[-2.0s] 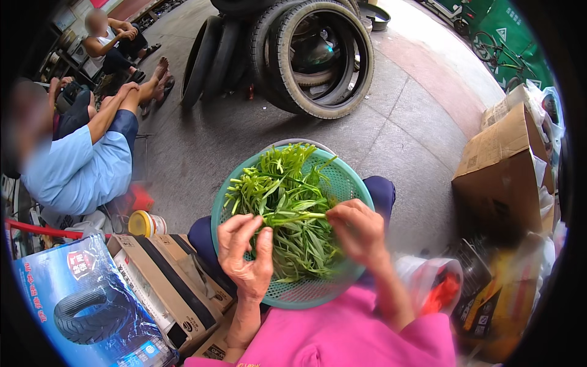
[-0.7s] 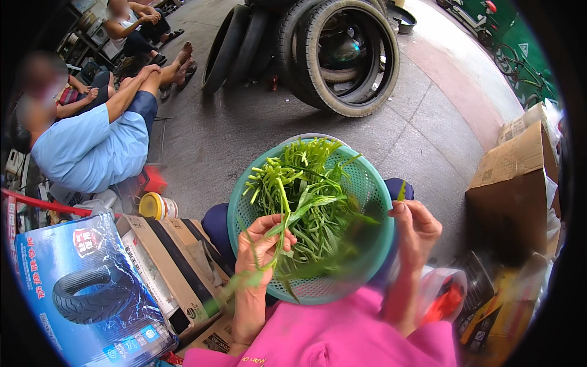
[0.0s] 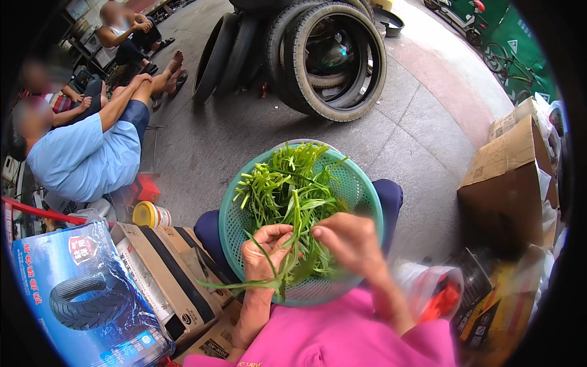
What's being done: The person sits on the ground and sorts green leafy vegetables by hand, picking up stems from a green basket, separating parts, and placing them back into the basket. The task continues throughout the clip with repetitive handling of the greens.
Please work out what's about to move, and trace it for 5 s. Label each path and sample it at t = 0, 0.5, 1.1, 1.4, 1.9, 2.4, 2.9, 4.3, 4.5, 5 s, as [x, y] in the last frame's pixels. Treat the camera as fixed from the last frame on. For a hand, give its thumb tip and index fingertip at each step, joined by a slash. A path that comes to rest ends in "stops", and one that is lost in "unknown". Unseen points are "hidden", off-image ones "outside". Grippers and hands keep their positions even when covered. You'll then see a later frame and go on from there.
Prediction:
bunch of leafy green stems: [292, 250] [297, 249] [301, 248] [302, 234] [294, 240] [283, 278] [244, 249] [235, 270] [240, 279] [283, 246]
left hand: [291, 235]/[289, 228] [292, 242]/[288, 230] [297, 255]/[293, 237] [296, 241]/[296, 223] [298, 238]/[295, 227] [285, 239]/[296, 233] [216, 221]/[222, 210] [206, 241]/[210, 236] [227, 243]/[222, 244] [297, 227]/[290, 223]
right hand: [316, 233]/[320, 229] [307, 237]/[310, 232] [317, 238]/[328, 238] [306, 222]/[315, 218] [303, 239]/[296, 234] [344, 212]/[340, 210] [346, 224]/[344, 216] [309, 228]/[295, 202] [336, 214]/[335, 205] [330, 228]/[325, 218]

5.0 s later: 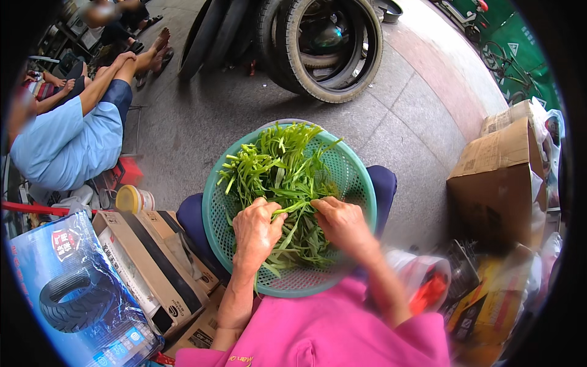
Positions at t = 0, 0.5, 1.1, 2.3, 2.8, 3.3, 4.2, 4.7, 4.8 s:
bunch of leafy green stems: [271, 234] [236, 267] [278, 247] [227, 232] [257, 258] [269, 271] [250, 275] [271, 275] [279, 275]
left hand: [285, 214]/[278, 209] [248, 237]/[244, 230] [282, 247]/[280, 229] [182, 226]/[187, 213] [247, 224]/[256, 225] [272, 250]/[277, 235] [224, 234]/[233, 231] [259, 225]/[271, 230] [270, 224]/[284, 228]
right hand: [320, 215]/[315, 204] [303, 213]/[300, 192] [301, 237]/[296, 224] [289, 248]/[291, 240] [285, 285]/[273, 272] [324, 229]/[322, 215] [337, 227]/[341, 225] [320, 242]/[321, 225] [309, 261]/[303, 245]

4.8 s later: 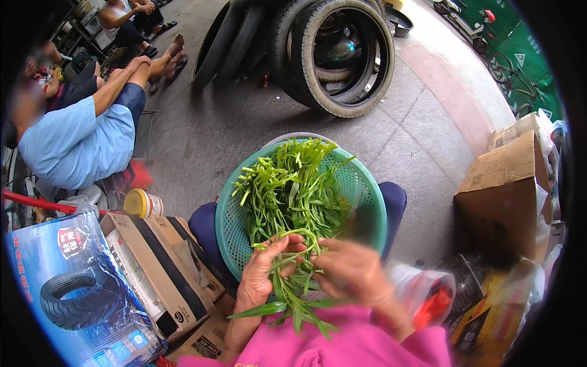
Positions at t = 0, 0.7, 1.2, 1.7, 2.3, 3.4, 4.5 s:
bunch of leafy green stems: [289, 286] [286, 282] [289, 282] [272, 277] [278, 278] [273, 294] [276, 296]
left hand: [282, 237]/[295, 240] [300, 258]/[300, 249] [307, 265]/[308, 254] [263, 240]/[267, 242] [279, 234]/[289, 240] [287, 284]/[292, 276] [286, 283]/[287, 269]
right hand: [320, 273]/[316, 258] [313, 260]/[309, 244] [315, 258]/[313, 253] [301, 216]/[309, 183] [298, 283]/[296, 274] [344, 232]/[344, 228] [305, 276]/[303, 268]

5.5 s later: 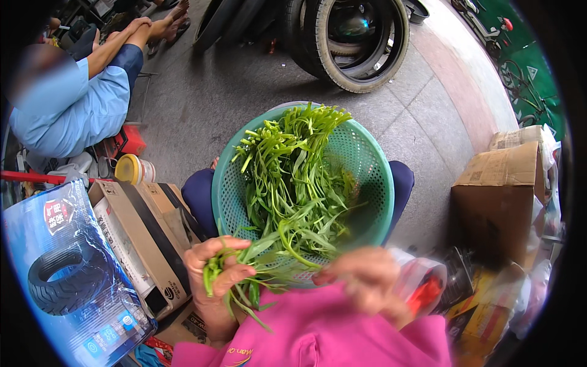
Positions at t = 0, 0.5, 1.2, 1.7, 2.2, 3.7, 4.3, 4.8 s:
bunch of leafy green stems: [240, 277] [279, 270] [285, 276] [209, 228] [209, 234] [281, 275] [219, 266] [210, 259]
left hand: [254, 274]/[237, 239] [290, 254]/[288, 249] [293, 272]/[288, 264] [161, 215]/[169, 212] [161, 218]/[169, 215] [296, 267]/[299, 258] [181, 234]/[188, 227] [178, 229]/[179, 232]
right hand: [338, 280]/[322, 264] [336, 227]/[325, 216] [317, 246]/[316, 243] [306, 226]/[301, 219] [295, 235]/[290, 221] [311, 224]/[313, 224] [326, 163]/[327, 157] [330, 170]/[328, 166]

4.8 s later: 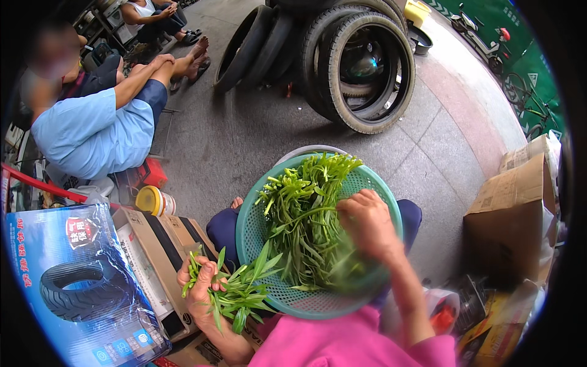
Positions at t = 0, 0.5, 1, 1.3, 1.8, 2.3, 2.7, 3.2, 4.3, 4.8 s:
bunch of leafy green stems: [234, 289] [238, 287] [297, 288] [299, 292] [225, 262] [217, 276] [259, 288] [300, 280] [252, 278] [252, 281]
leafy green stem: [310, 213] [345, 238] hidden hidden hidden hidden hidden hidden hidden hidden
leafy green stem: hidden hidden hidden hidden hidden hidden hidden hidden [334, 222] [322, 235]
left hand: [206, 261]/[206, 263] [215, 254]/[219, 259] [317, 276]/[313, 261] [315, 278]/[311, 267] [180, 246]/[182, 239] [176, 253]/[182, 247] [255, 254]/[259, 253] [306, 259]/[310, 245] [257, 248]/[257, 240] [264, 250]/[257, 236]
right hand: [344, 212]/[343, 209] [382, 228]/[378, 219] [327, 269]/[329, 259] [326, 275]/[324, 266] [342, 235]/[343, 218] [297, 244]/[294, 233] [330, 264]/[323, 251] [329, 274]/[320, 259] [373, 217]/[375, 209] [361, 224]/[363, 218]

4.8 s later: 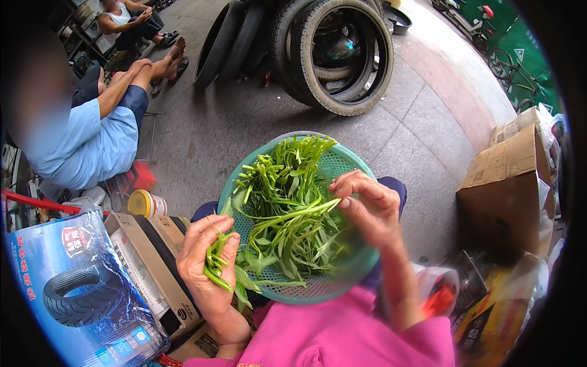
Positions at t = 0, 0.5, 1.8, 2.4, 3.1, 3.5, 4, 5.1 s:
bunch of leafy green stems: [229, 266] [266, 273] [219, 255] [240, 273] [212, 264] [216, 269] [218, 267] [247, 284]
leafy green stem: [295, 216] [290, 235] hidden hidden hidden hidden hidden hidden
left hand: [238, 235]/[230, 221] [280, 248]/[285, 243] [178, 231]/[181, 223] [218, 250]/[228, 240] [170, 251]/[164, 243] [178, 253]/[174, 246] [180, 254]/[177, 249] [250, 254]/[243, 253]
right hand: [334, 202]/[336, 196] [309, 228]/[300, 215] [319, 200]/[311, 196] [260, 251]/[263, 241] [403, 150]/[415, 133] [410, 139]/[415, 145] [408, 157]/[409, 144] [392, 171]/[407, 154]

